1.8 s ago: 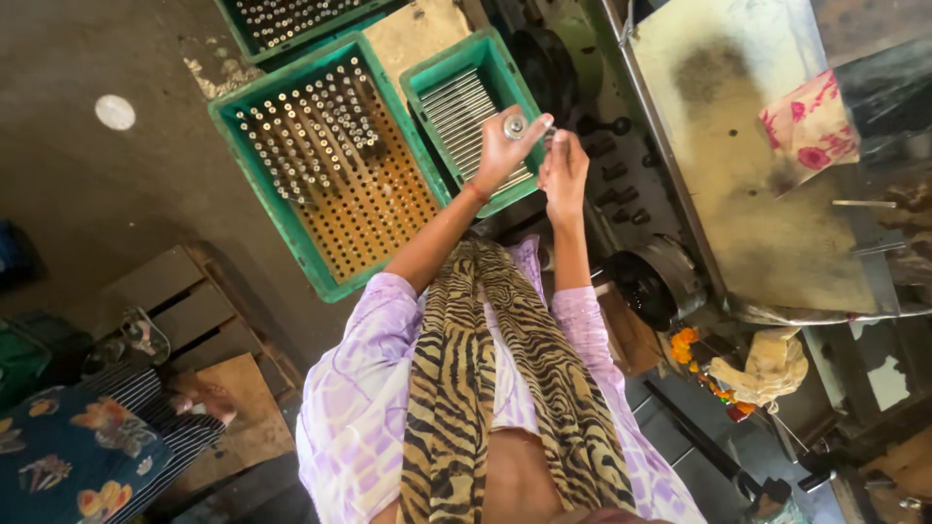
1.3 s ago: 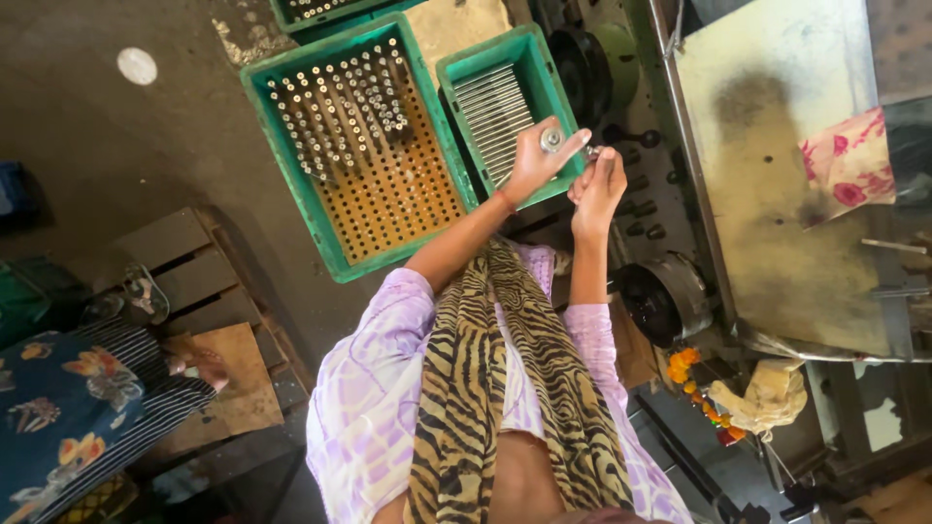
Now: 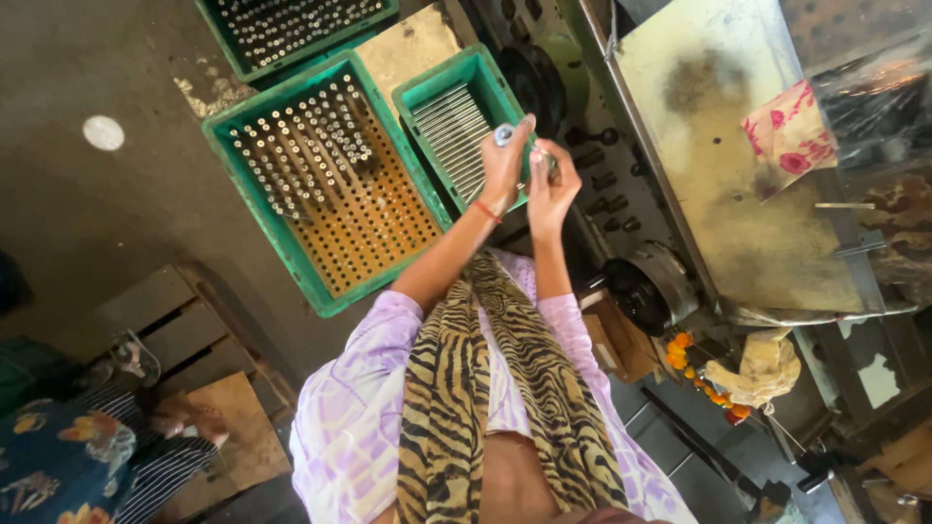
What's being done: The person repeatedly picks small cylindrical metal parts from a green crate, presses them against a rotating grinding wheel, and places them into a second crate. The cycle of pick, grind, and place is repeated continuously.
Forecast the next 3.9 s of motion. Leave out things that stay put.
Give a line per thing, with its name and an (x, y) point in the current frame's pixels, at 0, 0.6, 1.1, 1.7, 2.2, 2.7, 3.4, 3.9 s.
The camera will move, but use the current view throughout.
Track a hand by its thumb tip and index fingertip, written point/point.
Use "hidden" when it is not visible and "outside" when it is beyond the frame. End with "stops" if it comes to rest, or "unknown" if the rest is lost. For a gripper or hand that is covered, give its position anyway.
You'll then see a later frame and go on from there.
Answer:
ring-shaped steel drive dog: (508, 137) (636, 171) (621, 201) (588, 195) (599, 202) (594, 208) (584, 184) (606, 223)
steel rod: (502, 135) (478, 179) hidden hidden hidden hidden hidden hidden
steel rod: hidden hidden hidden hidden hidden (317, 155) (547, 207) (603, 222)
steel rod: hidden hidden hidden hidden (347, 183) (412, 203) stops
small metal tightening key: (548, 163) (571, 287) (570, 283) (565, 276) (571, 274) (573, 279) (596, 252) (613, 233)
left hand: (534, 121)/(520, 147) (466, 195)/(467, 191) (323, 171)/(326, 175) (336, 174)/(330, 176) (329, 155)/(315, 165) (336, 157)/(331, 163) (572, 191)/(586, 171) (608, 237)/(619, 213)
right hand: (537, 156)/(540, 148) (652, 195)/(657, 191) (634, 221)/(637, 219) (605, 211)/(606, 208) (614, 218)/(613, 215) (606, 225)/(608, 219) (607, 209)/(604, 200) (637, 227)/(606, 238)

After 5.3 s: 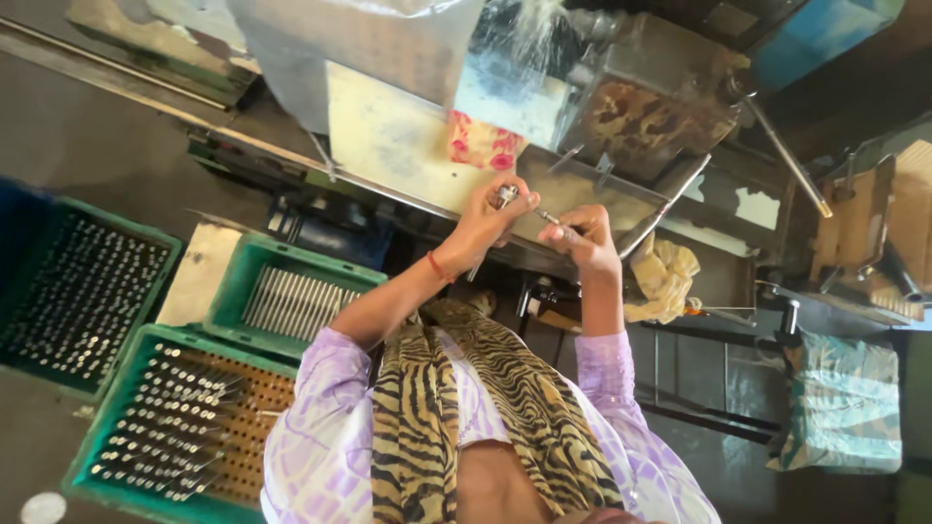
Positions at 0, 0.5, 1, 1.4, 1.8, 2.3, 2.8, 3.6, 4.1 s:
ring-shaped steel drive dog: (508, 195) (639, 81) outside outside outside outside outside stops
steel rod: (488, 237) (608, 125) (578, 7) outside outside outside outside stops
small metal tightening key: (550, 218) (659, 128) hidden hidden hidden hidden hidden hidden hidden
long steel tailstock lever: (788, 154) (788, 154) (792, 132) (788, 135) (793, 131) (795, 129) (794, 128) (789, 132) (800, 136)
left hand: (533, 200)/(525, 203) (659, 85)/(653, 86) outside outside outside outside outside stops
right hand: (555, 233)/(548, 238) (673, 123)/(669, 127) (862, 118)/(851, 149) (859, 128)/(841, 160) (870, 122)/(853, 151) (869, 123)/(849, 151) (871, 121)/(850, 149) (852, 127)/(837, 154) (841, 163)/(854, 162)

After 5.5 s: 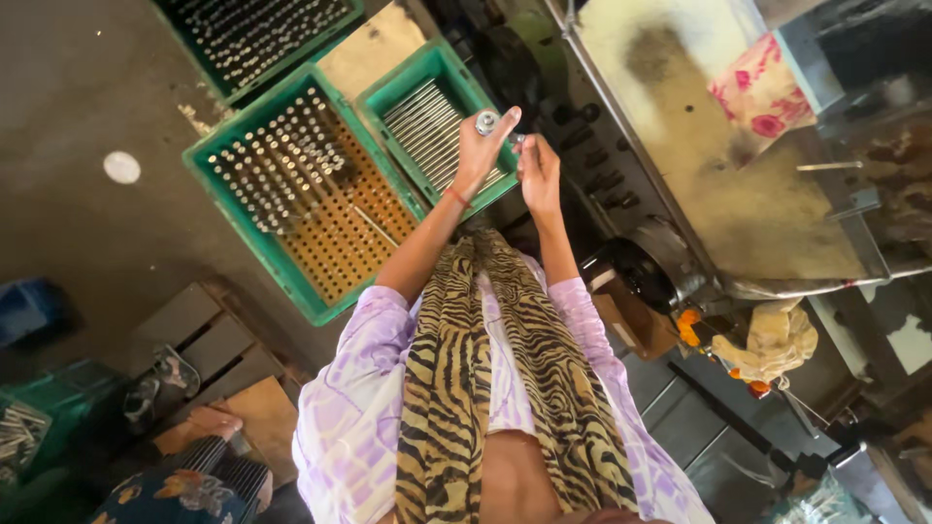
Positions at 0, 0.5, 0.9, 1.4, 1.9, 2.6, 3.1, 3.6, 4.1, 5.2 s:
ring-shaped steel drive dog: (491, 124) (448, 142) (435, 141) (500, 110) (571, 206) (513, 189) (505, 183) (503, 230) (507, 202) (530, 255)
steel rod: (374, 226) (374, 226) (374, 226) (374, 226) (381, 231) (468, 182) (490, 190) (507, 216) (497, 203) (508, 250)
steel rod: (485, 124) (449, 142) (439, 139) (487, 154) (449, 178) hidden hidden hidden hidden hidden
small metal tightening key: (518, 141) (485, 141) (469, 139) hidden hidden hidden hidden (521, 235) (537, 232) (549, 296)
left hand: (514, 111)/(495, 137) (472, 128)/(451, 150) (453, 118)/(438, 148) (497, 152)/(484, 163) (384, 216)/(379, 210) (442, 194)/(449, 175) (493, 197)/(501, 162) (497, 245)/(499, 223) (530, 221)/(523, 211) (547, 265)/(544, 260)
right hand: (529, 139)/(517, 153) (501, 137)/(483, 142) (483, 136)/(468, 137) (521, 136)/(528, 129) (584, 225)/(588, 220) (529, 209)/(533, 202) (528, 208)/(528, 195) (536, 216)/(516, 239) (539, 238)/(547, 227) (538, 310)/(541, 311)

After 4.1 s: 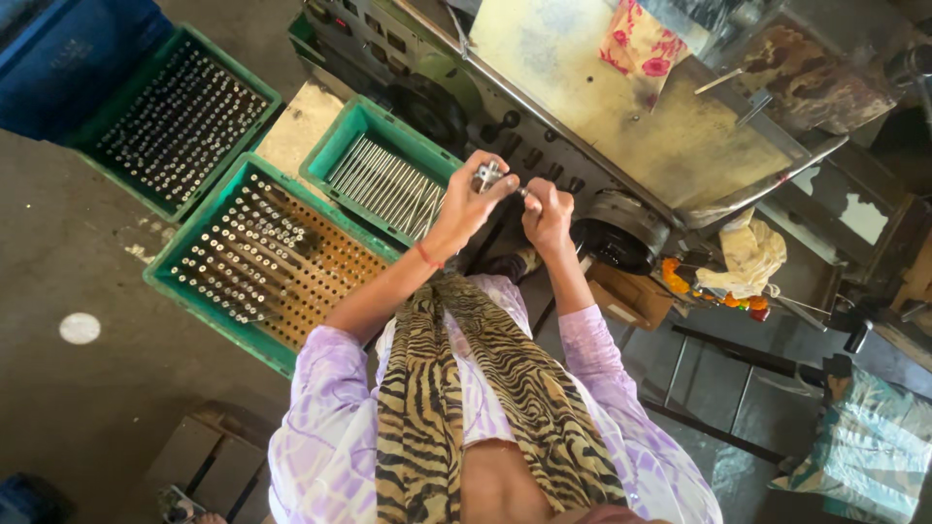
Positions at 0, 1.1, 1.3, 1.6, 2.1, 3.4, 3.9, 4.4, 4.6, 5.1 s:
ring-shaped steel drive dog: (488, 175) (529, 209) (534, 216) (523, 204) (473, 189) outside outside outside outside outside
steel rod: (472, 204) (508, 251) (512, 259) (503, 241) (458, 231) outside outside outside outside outside
small metal tightening key: (524, 194) (558, 239) (568, 248) (554, 235) (597, 230) hidden hidden hidden hidden hidden
left hand: (515, 181)/(505, 177) (546, 212)/(542, 209) (555, 227)/(545, 222) (546, 214)/(534, 213) (479, 182)/(474, 185) outside outside outside outside outside
right hand: (528, 196)/(531, 188) (553, 254)/(556, 258) (565, 267)/(564, 266) (550, 243)/(542, 243) (581, 239)/(579, 234) outside outside outside outside outside

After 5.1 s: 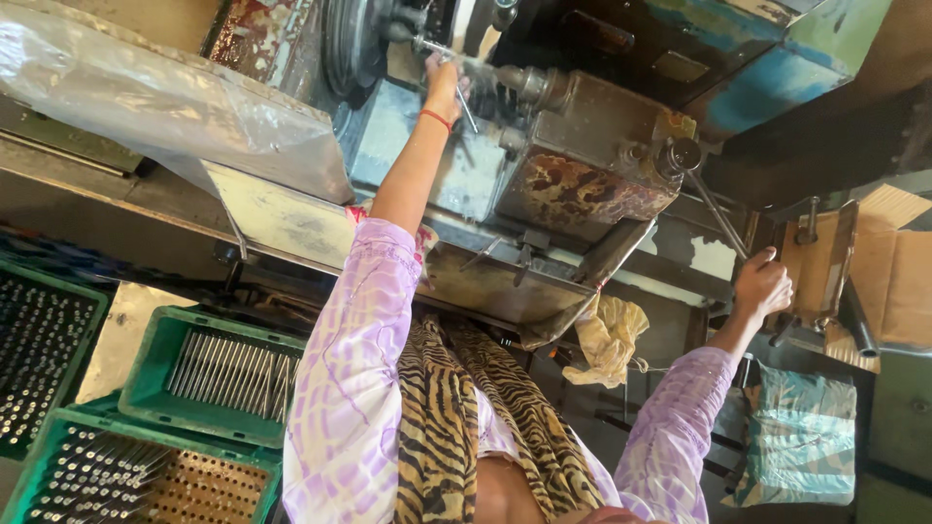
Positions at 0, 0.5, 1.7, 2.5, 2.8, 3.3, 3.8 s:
ring-shaped steel drive dog: (427, 45) (438, 48) (412, 49) (412, 51) (418, 27) (275, 281) (168, 422)
ring-shaped steel drive dog: (440, 64) (460, 54) (424, 41) (424, 43) (410, 68) (380, 126) hidden
steel rod: (454, 57) (470, 74) (448, 68) (446, 68) (452, 77) (278, 280) (179, 410)
steel rod: (465, 105) (478, 96) (457, 62) (461, 60) (467, 65) (467, 65) hidden
small metal tightening key: hidden hidden hidden hidden hidden (531, 416) (208, 415)
long steel tailstock lever: (719, 213) (720, 212) (721, 212) (729, 232) (725, 238) stops
left hand: (464, 42)/(452, 37) (479, 28)/(470, 28) (458, 38)/(423, 26) (454, 31)/(424, 27) (446, 23)/(445, 24) (297, 282)/(291, 274) (183, 402)/(187, 427)
right hand: (774, 238)/(759, 270) (779, 236)/(767, 265) (781, 240)/(769, 263) (748, 280)/(789, 281) (616, 370)/(613, 366) (554, 384)/(564, 370) (214, 412)/(218, 421)

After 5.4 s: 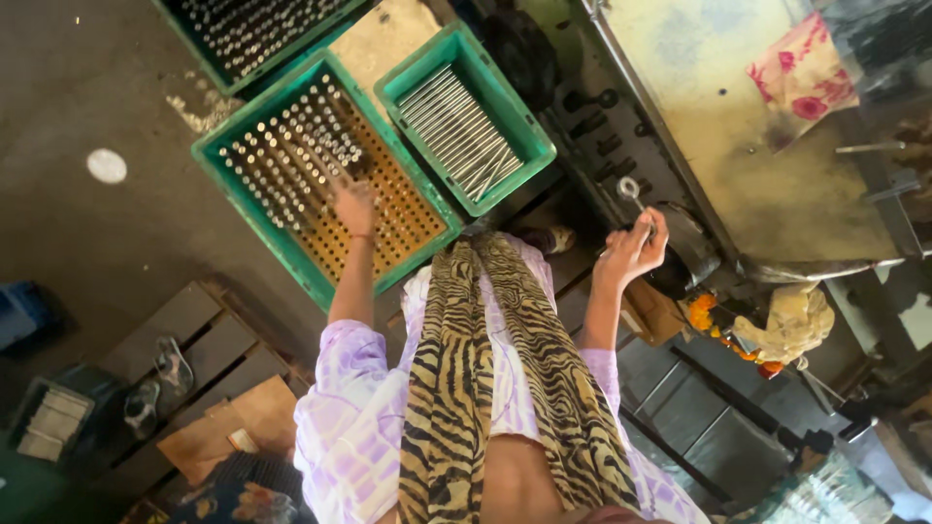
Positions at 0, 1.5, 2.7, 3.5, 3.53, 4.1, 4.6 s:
ring-shaped steel drive dog: (631, 192) (591, 218) (608, 216) (602, 231) (600, 234) (467, 170) (550, 112)
steel rod: (341, 178) (585, 220) (571, 243) (574, 251) (572, 254) (466, 213) (540, 167)
small metal tightening key: (603, 253) (601, 226) (630, 262) (624, 269) (620, 274) (595, 290) (714, 247)
left hand: (369, 168)/(361, 161) (594, 234)/(604, 207) (630, 237)/(622, 231) (628, 248)/(617, 243) (624, 248)/(614, 244) (466, 157)/(464, 174) (550, 100)/(546, 117)
right hand: (648, 213)/(649, 211) (623, 222)/(605, 221) (621, 264)/(616, 267) (615, 284)/(611, 281) (613, 287)/(608, 284) (585, 278)/(588, 293) (708, 229)/(706, 248)

